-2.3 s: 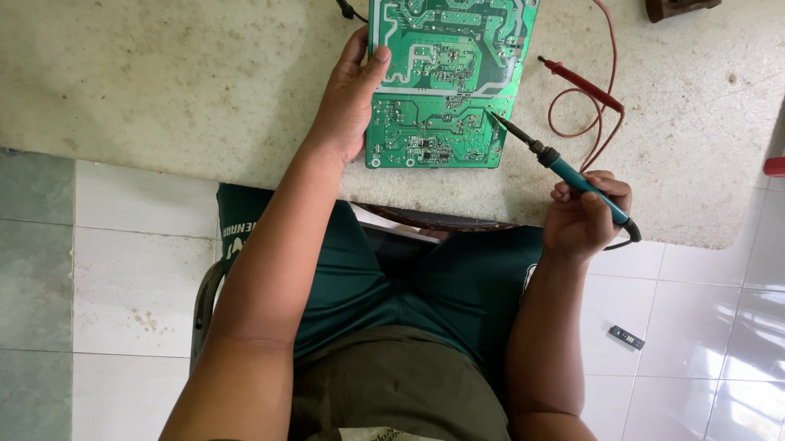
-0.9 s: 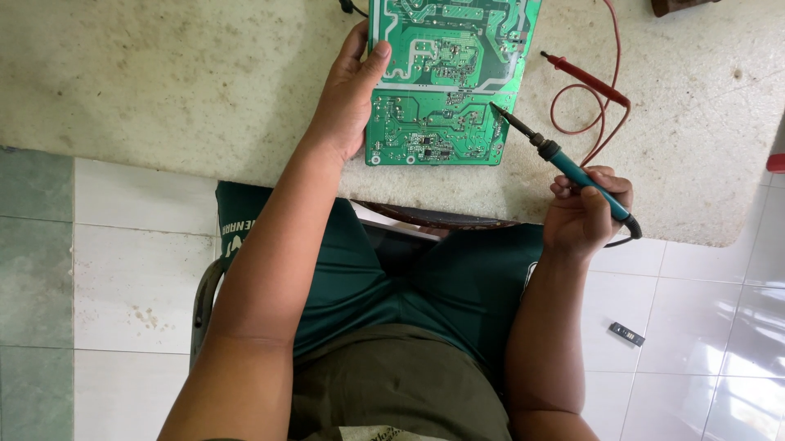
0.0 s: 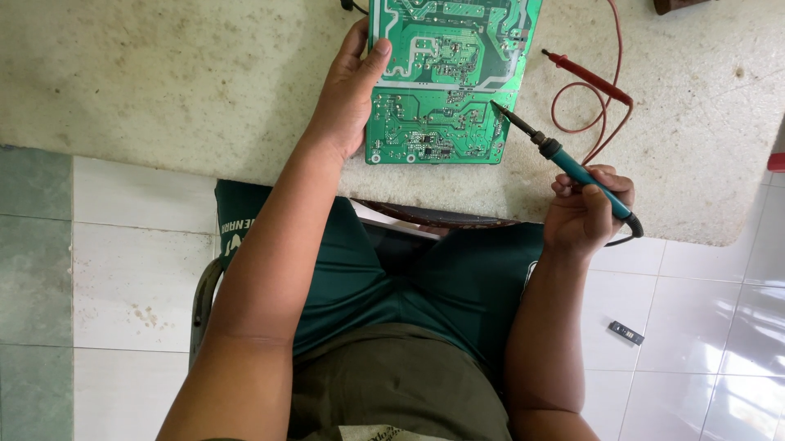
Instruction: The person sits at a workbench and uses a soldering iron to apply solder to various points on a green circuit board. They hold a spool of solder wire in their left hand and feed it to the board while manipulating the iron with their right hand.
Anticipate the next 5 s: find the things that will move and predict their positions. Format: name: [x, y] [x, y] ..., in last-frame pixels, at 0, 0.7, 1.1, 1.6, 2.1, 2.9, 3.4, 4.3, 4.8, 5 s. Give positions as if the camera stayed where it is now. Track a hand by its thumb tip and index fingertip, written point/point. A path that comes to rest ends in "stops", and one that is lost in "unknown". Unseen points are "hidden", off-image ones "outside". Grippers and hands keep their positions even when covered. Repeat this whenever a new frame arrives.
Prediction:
teal soldering iron: [564, 162] [564, 162] [562, 173] [552, 162] [547, 159] stops
right hand: [587, 190]/[598, 184] [587, 189]/[599, 184] [594, 197]/[598, 189] [577, 187]/[587, 186] [571, 185]/[583, 185] stops

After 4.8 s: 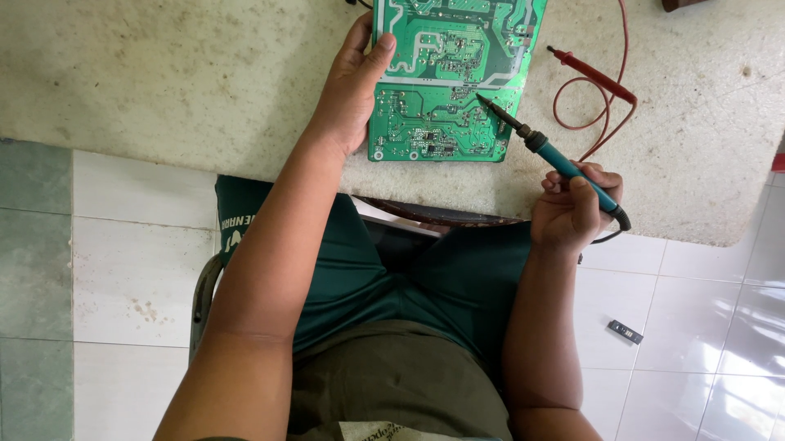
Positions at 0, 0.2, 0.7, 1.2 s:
teal soldering iron: [551, 154] [551, 155] [548, 170] [547, 167]

